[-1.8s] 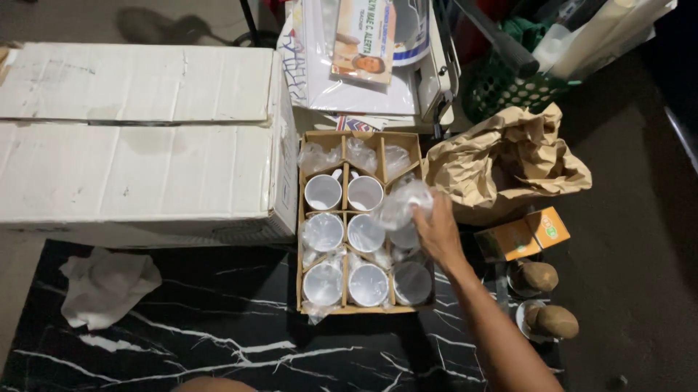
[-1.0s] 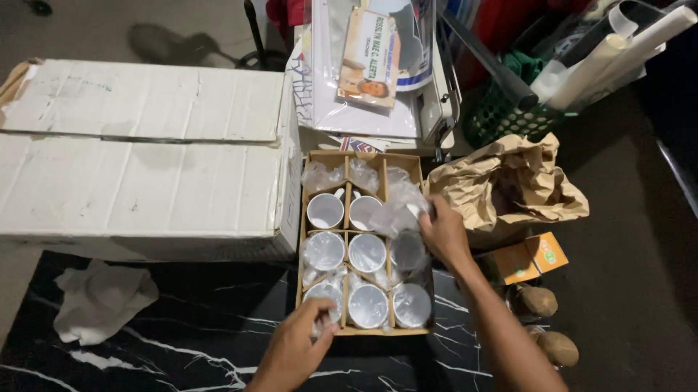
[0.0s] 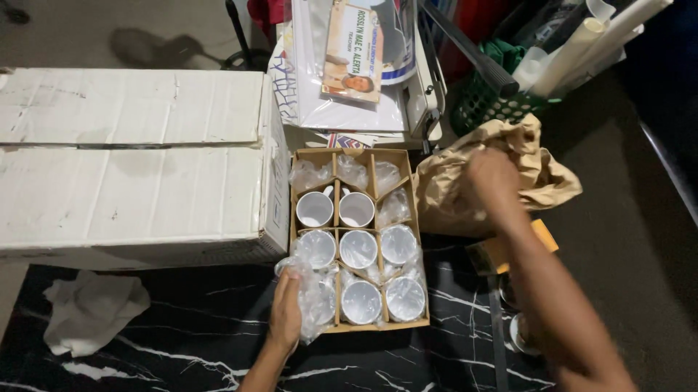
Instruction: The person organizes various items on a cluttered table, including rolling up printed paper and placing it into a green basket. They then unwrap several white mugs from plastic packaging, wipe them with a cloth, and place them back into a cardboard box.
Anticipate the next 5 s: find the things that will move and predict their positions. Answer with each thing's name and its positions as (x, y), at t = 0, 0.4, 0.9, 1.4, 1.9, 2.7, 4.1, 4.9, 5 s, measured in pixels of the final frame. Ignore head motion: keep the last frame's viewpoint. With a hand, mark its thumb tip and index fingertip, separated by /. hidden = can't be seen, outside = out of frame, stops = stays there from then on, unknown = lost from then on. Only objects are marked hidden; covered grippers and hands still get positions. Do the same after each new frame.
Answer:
white mug: (357, 209) (356, 211) (392, 202) (440, 236) (376, 201) (356, 204) (359, 211) stops
white mug: (398, 245) (398, 245) (398, 245) (398, 245) (398, 245) (398, 245) (400, 251) (410, 265) (412, 271)
clear plastic bag: (309, 292) (314, 279) (322, 221) (355, 215) hidden hidden hidden hidden hidden
clear plastic bag: (399, 252) (399, 252) (399, 252) (399, 252) (399, 252) hidden (397, 256) (403, 267) (406, 275)
left hand: (296, 276)/(307, 267) (316, 282)/(322, 270) (321, 225)/(321, 212) (383, 223)/(363, 213) (353, 267)/(345, 241) (338, 286)/(327, 259) (335, 292)/(324, 266) stops
right hand: (464, 180)/(465, 175) (367, 227)/(359, 229) (416, 229)/(411, 219) (459, 269)/(454, 254) (407, 214)/(397, 200) (367, 228)/(363, 224) (393, 258)/(391, 254) (426, 272)/(426, 265) (437, 291)/(439, 277)

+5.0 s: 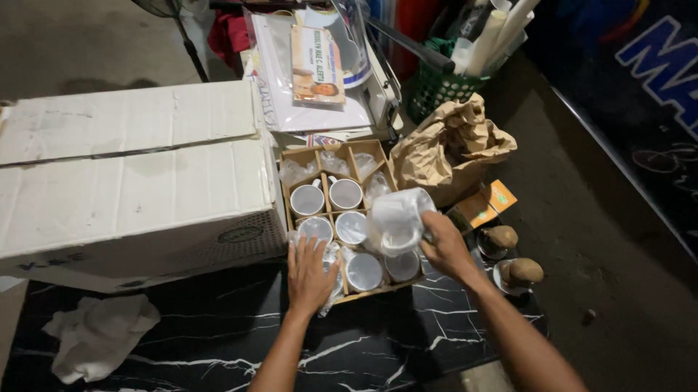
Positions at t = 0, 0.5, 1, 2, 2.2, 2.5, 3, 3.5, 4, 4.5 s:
white mug: (401, 216) (382, 269) (375, 283) (365, 285) (371, 274) (389, 271) (392, 269) (379, 281) (365, 281) (379, 287)
clear plastic bag: (397, 222) (380, 271) (371, 286) (373, 276) (374, 275) (394, 274) (395, 274) (380, 285) (363, 270) (339, 264)
left hand: (336, 263)/(323, 241) (362, 262)/(363, 243) (324, 266)/(357, 256) (333, 271)/(356, 263) (345, 272)/(349, 257) (393, 290)/(387, 271) (374, 284)/(376, 286) (360, 258)/(367, 250) (336, 264)/(372, 260) (314, 259)/(326, 251)
right hand: (423, 241)/(423, 227) (406, 290)/(398, 270) (396, 290)/(400, 249) (428, 247)/(425, 244) (396, 284)/(391, 267) (401, 309)/(396, 292) (409, 286)/(401, 278) (403, 261)/(393, 252) (403, 242)/(400, 232) (410, 276)/(401, 289)

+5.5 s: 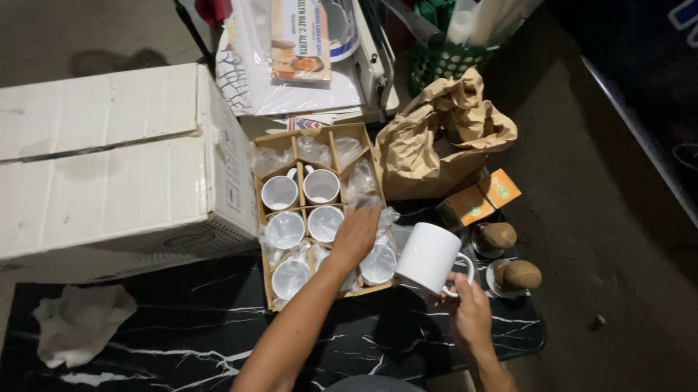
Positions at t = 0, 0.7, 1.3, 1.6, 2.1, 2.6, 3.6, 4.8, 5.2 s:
white mug: (429, 257) (399, 273) (268, 343) (239, 362) (257, 327) (240, 337) (265, 324) (295, 322) (271, 342)
white cloth: (82, 322) (82, 322) (82, 322) (82, 322) (84, 319) (131, 341) (372, 278) (321, 272) (268, 312)
left hand: (372, 223)/(377, 212) (368, 284)/(368, 248) (270, 373)/(239, 321) (185, 353)/(177, 334) (137, 332)/(109, 329) (89, 376)/(88, 351) (256, 347)/(245, 334) (248, 325)/(262, 317) (247, 324)/(255, 310)
right hand: (463, 276)/(450, 283) (433, 288)/(425, 277) (303, 339)/(299, 340) (265, 371)/(265, 366) (276, 346)/(277, 339) (271, 365)/(272, 338) (377, 302)/(378, 282) (319, 290)/(303, 291) (270, 344)/(275, 321)

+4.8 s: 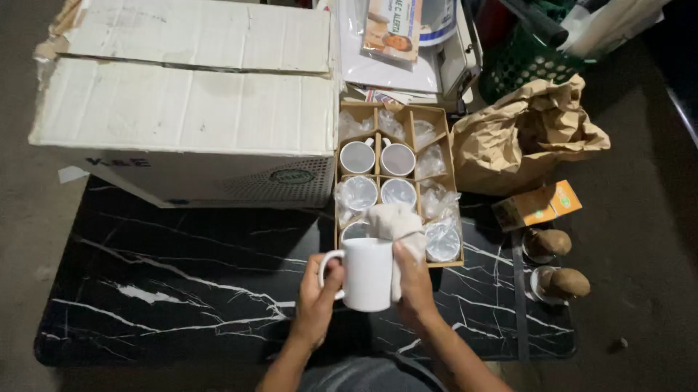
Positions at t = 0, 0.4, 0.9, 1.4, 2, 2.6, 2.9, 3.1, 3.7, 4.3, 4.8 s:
white mug: (366, 273) (346, 286) (365, 286) (334, 248) (354, 289) (351, 293) (350, 295) (337, 296) (320, 260) (334, 274) (360, 286)
white cloth: (400, 232) (363, 251) (386, 235) (371, 270) (372, 222) (355, 259) (371, 243) (392, 269) (449, 236) (392, 272) (418, 287)
left hand: (331, 265)/(339, 262) (323, 266)/(326, 258) (335, 258)/(326, 255) (324, 253)/(344, 246) (330, 276)/(347, 260) (316, 270)/(343, 253) (334, 279)/(334, 254) (318, 263)/(342, 252) (288, 247)/(332, 245) (316, 257)/(338, 242) (362, 308)/(350, 253)
right hand: (398, 247)/(376, 248) (360, 282)/(368, 262) (403, 255)/(363, 254) (356, 302)/(368, 265) (382, 256)/(376, 225) (350, 299)/(335, 262) (376, 271)/(365, 239) (361, 312)/(358, 280) (450, 241)/(444, 231) (350, 344)/(348, 285) (370, 305)/(355, 278)

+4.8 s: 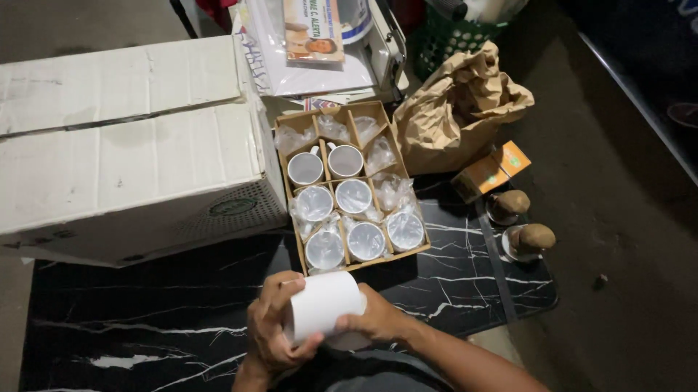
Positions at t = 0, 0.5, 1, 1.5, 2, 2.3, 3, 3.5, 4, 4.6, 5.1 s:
white mug: (325, 305) (305, 294) (363, 298) (404, 267) (392, 252) (401, 199) (388, 186) (394, 187) stops
white mug: (353, 196) (353, 196) (353, 196) (353, 196) (353, 196) (353, 196) (353, 196) (352, 197) (361, 191) (356, 262) (357, 261)
white cloth: (361, 304) (430, 270) (438, 269) (474, 221) stops
clear plastic bag: (357, 203) (357, 203) (357, 203) (357, 203) (357, 203) (357, 203) (357, 203) (354, 202) (363, 197) (365, 271) (378, 267)
left hand: (324, 331)/(299, 279) (306, 315)/(280, 272) (326, 284)/(349, 280) (366, 256)/(400, 263) (394, 261)/(363, 226) (392, 244)/(367, 210) (381, 262)/(368, 240) (372, 273)/(358, 252) (350, 267)/(342, 253) (326, 254)/(338, 235) (317, 248)/(348, 240)
right hand: (337, 323)/(321, 297) (442, 248)/(428, 254) (441, 264)/(448, 255) (427, 274)/(420, 234) (418, 226)/(395, 240) (418, 210)/(414, 172) (390, 207)/(373, 171) (362, 212)/(358, 209) (370, 212)/(369, 204) (382, 275)/(378, 250) (404, 228)/(401, 223)

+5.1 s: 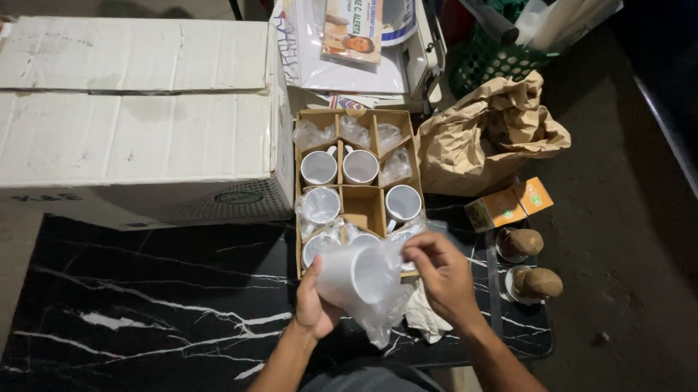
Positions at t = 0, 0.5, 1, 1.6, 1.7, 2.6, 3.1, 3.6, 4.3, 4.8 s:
white mug: (353, 277) (352, 277) (359, 274) (394, 273) (405, 261) (464, 255) (462, 259) (413, 272) (374, 278) (385, 306)
white cloth: (426, 314) (426, 314) (426, 314) (426, 314) (426, 314) (426, 314) (426, 314) (426, 314) (485, 264) (439, 238)
clear plastic bag: (373, 290) (375, 277) (375, 272) (333, 266) (344, 262) (346, 215) (360, 204) (370, 207) stops
left hand: (315, 258)/(348, 252) (314, 259)/(349, 251) (317, 262)/(347, 250) (281, 250)/(286, 241) (312, 264)/(297, 242) (336, 226)/(338, 215) (375, 216)/(372, 216) (409, 271)/(410, 247) (371, 280)/(371, 259) (384, 291)/(372, 267)
right hand: (406, 255)/(404, 249) (429, 252)/(429, 243) (405, 283)/(388, 269) (408, 281)/(396, 265) (420, 270)/(407, 252) (489, 266)/(480, 248) (491, 272)/(478, 255) (440, 266)/(425, 261) (466, 286)/(471, 272) (412, 265)/(405, 240)

